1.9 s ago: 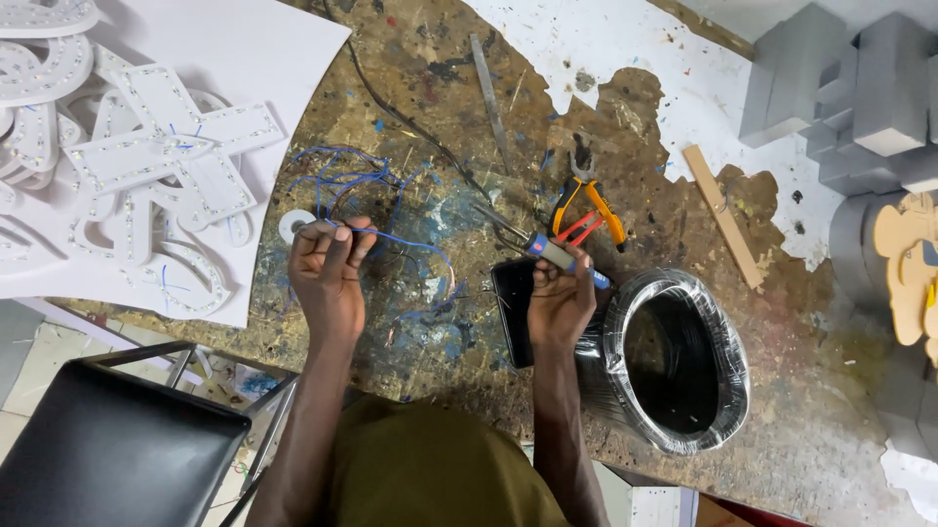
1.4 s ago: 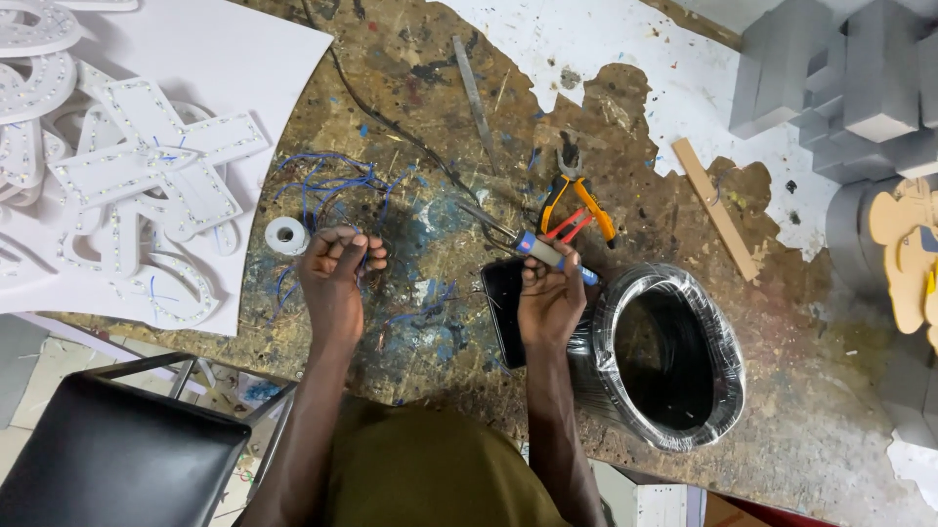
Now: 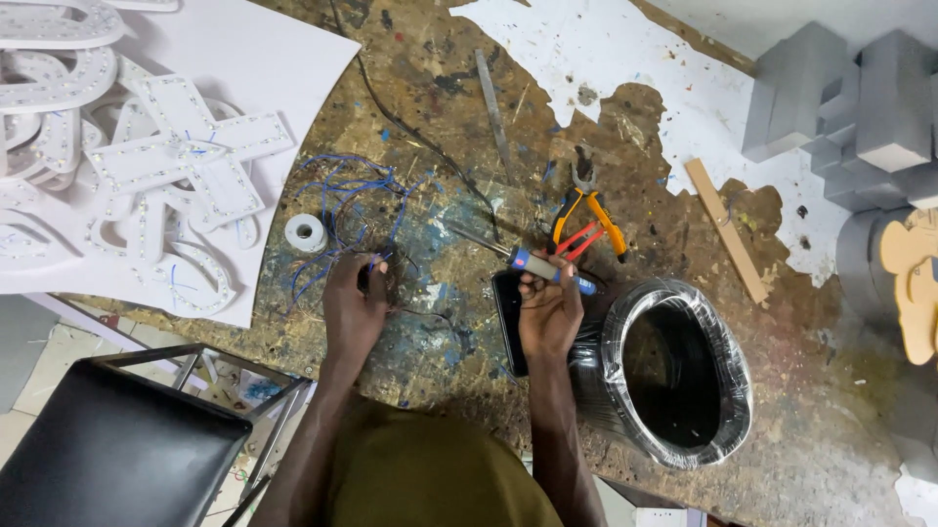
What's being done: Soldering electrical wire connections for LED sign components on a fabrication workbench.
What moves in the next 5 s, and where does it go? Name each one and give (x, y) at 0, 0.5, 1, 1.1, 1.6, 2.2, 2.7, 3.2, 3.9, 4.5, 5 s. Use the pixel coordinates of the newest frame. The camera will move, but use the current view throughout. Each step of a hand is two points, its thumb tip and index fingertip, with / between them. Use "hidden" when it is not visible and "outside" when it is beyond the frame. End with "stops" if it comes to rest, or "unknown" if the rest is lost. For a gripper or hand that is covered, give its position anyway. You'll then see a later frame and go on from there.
soldering iron with blue and grey handle: (526, 262) (497, 264) (483, 261) (483, 260) (482, 261) (482, 261) (482, 261) (510, 259) (528, 269) (522, 286) (490, 276)
long blue wire piece: (374, 266) (374, 242) (375, 240) (375, 241) (371, 243) (371, 244) (373, 245) (346, 203) hidden hidden hidden
short blue wire piece: (425, 306) (425, 306) (425, 306) (425, 306) (425, 306) (425, 306) (425, 306) (425, 306) (425, 306) (432, 334) (354, 250)
left hand: (378, 264)/(376, 260) (379, 228)/(381, 232) (380, 231)/(389, 231) (381, 232)/(389, 232) (378, 233)/(388, 231) (380, 232)/(386, 236) (380, 236)/(384, 236) (338, 207)/(348, 201) (463, 339)/(469, 341) (440, 331)/(448, 335) (371, 240)/(378, 246)
right hand: (571, 271)/(553, 261) (535, 271)/(522, 263) (519, 269)/(507, 264) (519, 269)/(507, 263) (520, 270)/(508, 263) (517, 269)/(505, 264) (519, 271)/(508, 266) (547, 269)/(535, 261) (569, 283)/(556, 273) (563, 299)/(549, 290) (526, 289)/(520, 282)

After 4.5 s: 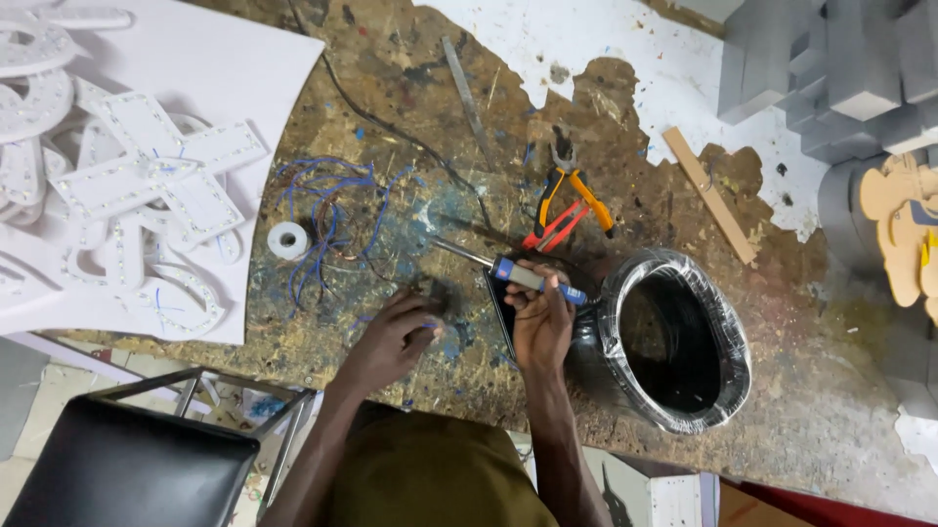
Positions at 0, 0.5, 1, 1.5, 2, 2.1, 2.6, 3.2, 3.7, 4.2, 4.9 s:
soldering iron with blue and grey handle: (511, 271) (478, 265) (462, 259) (460, 255) (461, 256) (461, 256) (463, 255) (482, 245) (559, 109) (545, 136) (464, 151)
short blue wire piece: (422, 325) (345, 250) (346, 244) (348, 242) (349, 243) (349, 243) (350, 244) (339, 250) (324, 206) (500, 230) (319, 64)
left hand: (434, 324)/(442, 328) (354, 240)/(363, 246) (354, 238)/(363, 239) (354, 235)/(364, 236) (356, 236)/(364, 236) (354, 236)/(362, 236) (356, 237)/(363, 236) (349, 239)/(349, 233) (330, 192)/(337, 177) (531, 162)/(563, 168) outside
right hand: (554, 280)/(539, 272) (516, 274)/(508, 268) (498, 269)/(488, 263) (495, 264)/(485, 258) (494, 265)/(483, 259) (495, 265)/(484, 259) (496, 263)/(485, 258) (521, 249)/(531, 245) (610, 117)/(603, 103) (601, 166)/(574, 143) (477, 157)/(456, 130)

